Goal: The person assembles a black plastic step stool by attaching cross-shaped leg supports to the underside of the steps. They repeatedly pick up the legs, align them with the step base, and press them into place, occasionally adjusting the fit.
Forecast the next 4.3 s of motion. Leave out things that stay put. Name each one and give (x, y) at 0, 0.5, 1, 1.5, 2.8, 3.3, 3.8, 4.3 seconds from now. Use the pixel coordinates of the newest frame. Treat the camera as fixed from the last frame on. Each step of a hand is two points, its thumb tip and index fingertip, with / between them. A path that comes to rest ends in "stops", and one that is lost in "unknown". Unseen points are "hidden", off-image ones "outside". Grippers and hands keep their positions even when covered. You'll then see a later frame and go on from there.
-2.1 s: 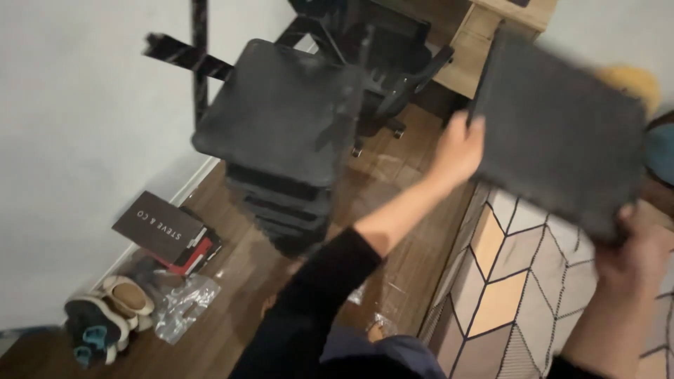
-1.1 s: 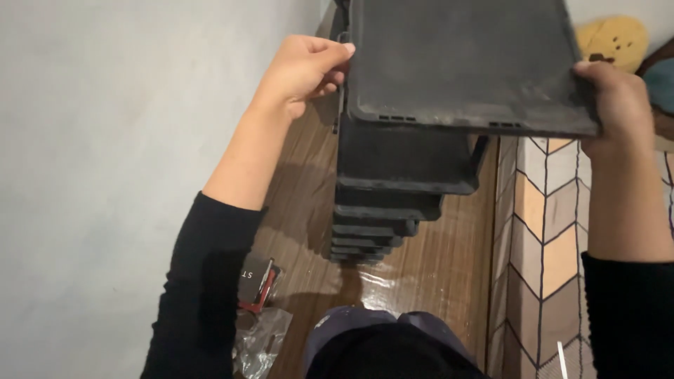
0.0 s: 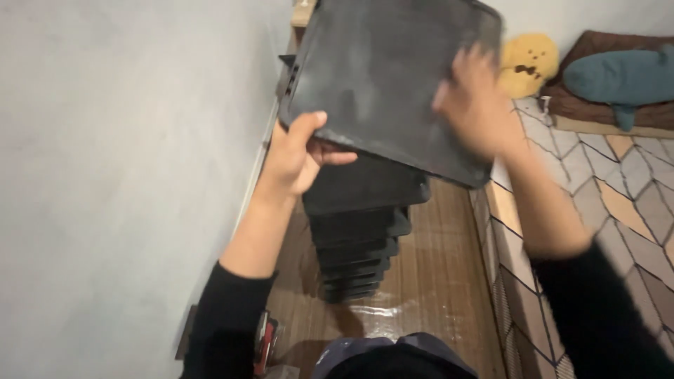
black square plastic panel: (392, 84) (541, 168) (502, 250) (496, 257) (486, 248) (480, 202) (354, 144) (352, 147)
left hand: (318, 117)/(328, 98) (476, 198)/(482, 179) (460, 267)/(461, 237) (446, 279)/(449, 253) (425, 275)/(421, 258) (398, 239)/(397, 232) (259, 153)/(256, 156) (271, 180)/(271, 175)
right hand: (442, 96)/(464, 55) (587, 146)/(614, 134) (544, 264)/(559, 253) (550, 229)/(548, 229) (542, 282)/(538, 279) (550, 234)/(545, 228) (433, 121)/(434, 125) (426, 126)/(425, 128)

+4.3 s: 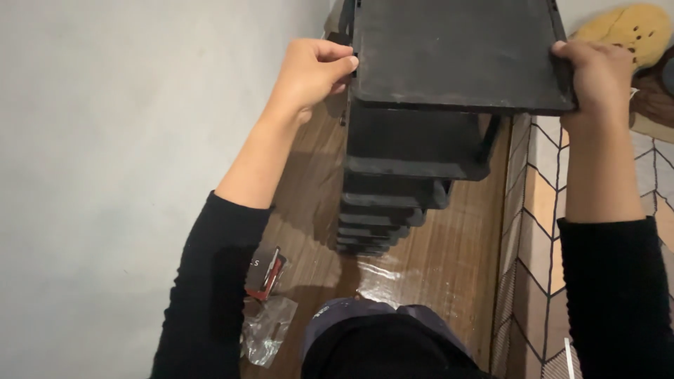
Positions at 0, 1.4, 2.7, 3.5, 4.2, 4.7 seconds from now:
black square plastic panel: (459, 47) (497, 39) (510, 41) (513, 31) (525, 125) (481, 118)
black tiered plastic rack: (400, 174) (377, 153) (379, 152) (380, 147) (393, 189) (385, 184)
left hand: (355, 59)/(355, 55) (405, 87)/(403, 53) (424, 104)/(422, 40) (425, 107)/(442, 68) (439, 97)/(444, 74) (414, 55)/(392, 82)
right hand: (563, 47)/(559, 51) (457, 84)/(433, 59) (481, 119)/(461, 79) (441, 124)/(458, 86) (434, 122)/(447, 74) (427, 87)/(439, 52)

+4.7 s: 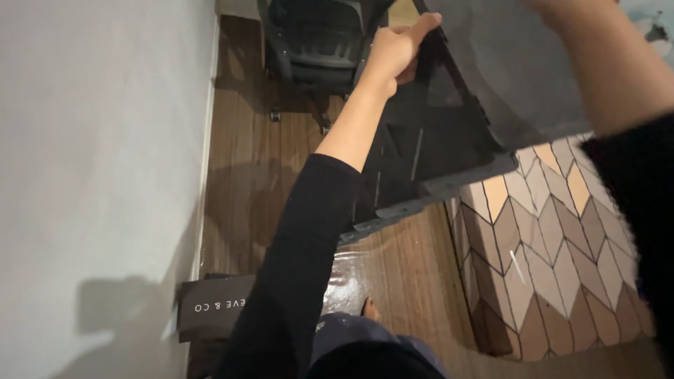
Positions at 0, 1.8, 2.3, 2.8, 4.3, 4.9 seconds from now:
black square plastic panel: (521, 68) hidden (478, 98) (472, 58) (470, 16) (507, 46)
black tiered plastic rack: (421, 153) hidden (392, 147) (387, 150) (493, 139) (517, 115)

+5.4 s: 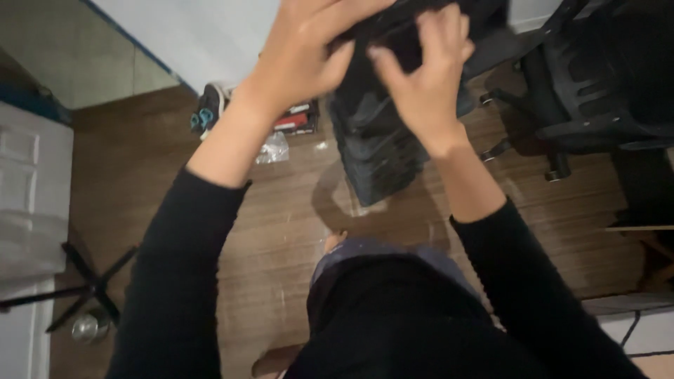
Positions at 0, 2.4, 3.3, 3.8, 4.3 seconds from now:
black square plastic panel: (390, 11) outside (350, 16) outside outside
black tiered plastic rack: (379, 132) (427, 29) (430, 37) (442, 32) (427, 48)
right hand: (376, 55)/(411, 20) outside unknown

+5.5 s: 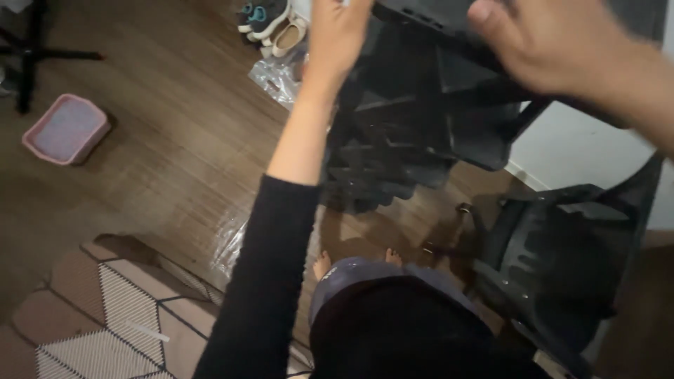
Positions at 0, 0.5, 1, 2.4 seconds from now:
black square plastic panel: (505, 21) (543, 17) hidden (535, 65)
black tiered plastic rack: (421, 121) (418, 122) (402, 117) (415, 125)
left hand: outside outside (375, 25)/(383, 25) (394, 8)/(393, 21)

